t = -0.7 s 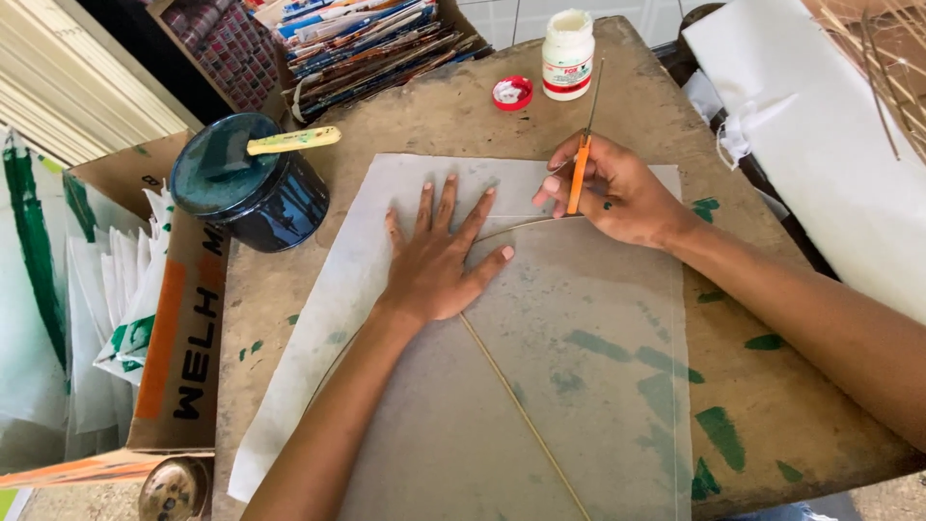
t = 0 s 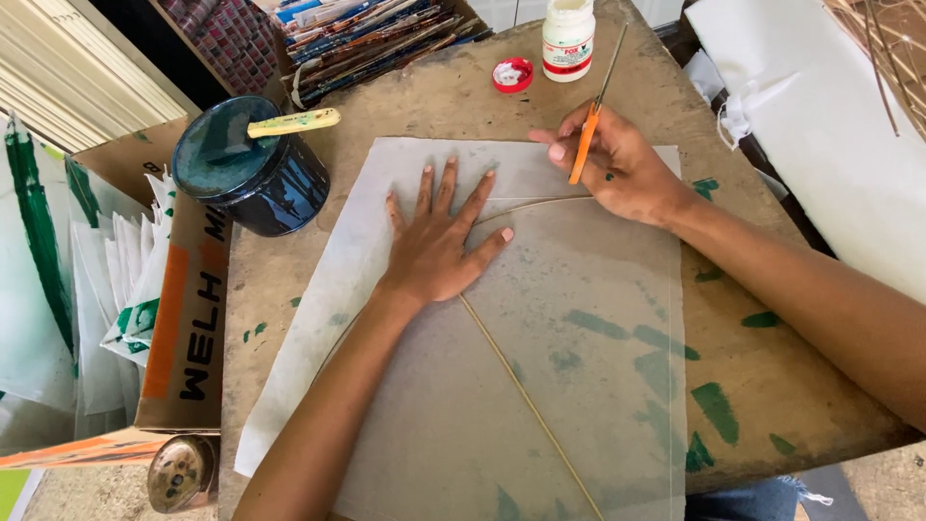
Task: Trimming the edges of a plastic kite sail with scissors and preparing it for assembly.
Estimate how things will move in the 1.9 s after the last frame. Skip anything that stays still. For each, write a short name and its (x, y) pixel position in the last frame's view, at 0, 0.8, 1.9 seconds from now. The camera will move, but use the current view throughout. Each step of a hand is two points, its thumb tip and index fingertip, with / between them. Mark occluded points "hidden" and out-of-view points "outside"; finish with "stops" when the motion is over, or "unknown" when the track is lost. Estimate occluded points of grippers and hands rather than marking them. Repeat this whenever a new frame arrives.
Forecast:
orange-handled scissors: (592, 120) (619, 77) (716, 146)
left hand: (509, 228)/(492, 171) (519, 182)/(507, 171) (624, 155)/(623, 141)
right hand: (554, 156)/(560, 141) (593, 114)/(624, 102) (710, 175)/(713, 169)

